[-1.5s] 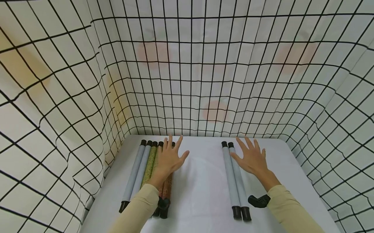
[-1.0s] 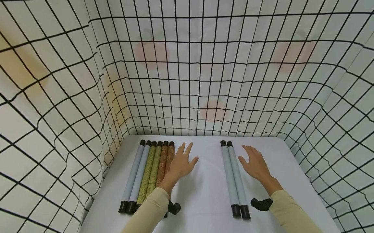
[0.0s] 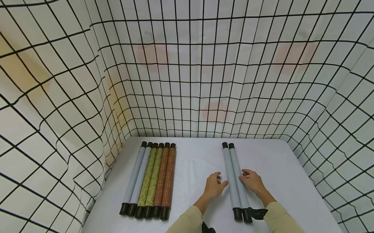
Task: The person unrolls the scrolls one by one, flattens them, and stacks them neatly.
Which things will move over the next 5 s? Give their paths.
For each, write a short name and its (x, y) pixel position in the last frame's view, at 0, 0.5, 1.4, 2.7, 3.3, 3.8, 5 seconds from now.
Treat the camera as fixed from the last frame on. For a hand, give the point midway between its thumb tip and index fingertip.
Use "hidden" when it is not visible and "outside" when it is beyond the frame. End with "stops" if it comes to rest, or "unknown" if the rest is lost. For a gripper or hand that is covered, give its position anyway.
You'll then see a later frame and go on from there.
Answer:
left hand: (226, 176) (235, 182) (231, 181) (226, 180) (225, 180) (223, 180) (215, 179)
right hand: (243, 173) (241, 174) (246, 174) (249, 175) (250, 174) (250, 175) (255, 174)

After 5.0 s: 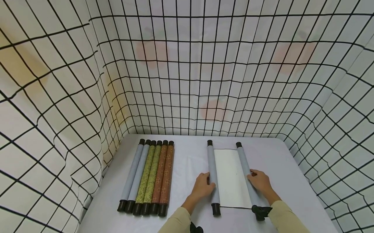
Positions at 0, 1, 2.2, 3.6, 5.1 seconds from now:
left hand: (213, 177) (210, 176) (203, 176) (200, 174) (191, 173)
right hand: (252, 172) (252, 173) (255, 173) (260, 175) (268, 173)

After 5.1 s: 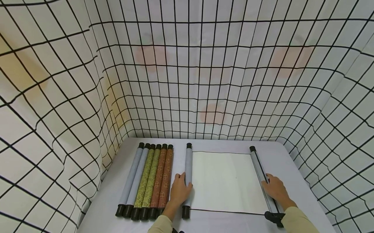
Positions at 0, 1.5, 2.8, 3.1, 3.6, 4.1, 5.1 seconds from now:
right hand: (268, 177) (272, 178) (278, 178) (279, 177) (280, 177) stops

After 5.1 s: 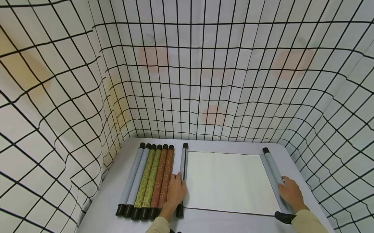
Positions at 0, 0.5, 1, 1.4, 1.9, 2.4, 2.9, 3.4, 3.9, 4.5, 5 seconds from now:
left hand: (185, 176) (185, 175) (186, 177) (186, 177) (187, 178) (187, 179) (187, 178) (187, 173) (185, 167) (174, 163) (164, 161)
right hand: (284, 180) (286, 180) (288, 181) (291, 181) (292, 181) (291, 182) (291, 182) (289, 175) (274, 164) (254, 159) (233, 158)

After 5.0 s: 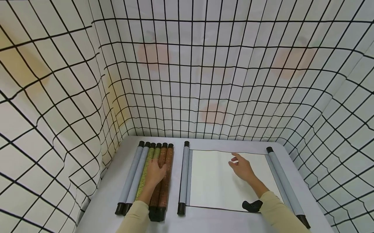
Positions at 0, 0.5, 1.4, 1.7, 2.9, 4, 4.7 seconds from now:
right hand: (233, 157) (207, 164) (172, 182) (169, 190) (166, 190) (168, 188) (169, 186)

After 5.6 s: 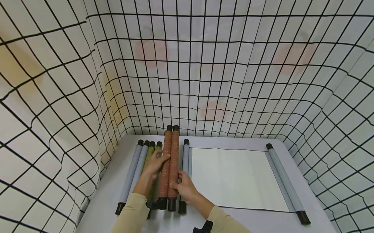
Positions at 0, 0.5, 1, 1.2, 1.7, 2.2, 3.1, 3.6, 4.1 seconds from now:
red patterned scroll with black end caps: (169, 165) (177, 163) (185, 163) (188, 163) (192, 163) (196, 164) stops
left hand: (170, 152) (179, 153) (186, 153) (188, 152) (192, 152) stops
right hand: (175, 177) (184, 173) (190, 168) (192, 168) (198, 169) (205, 163) (210, 163) (208, 163) (212, 162)

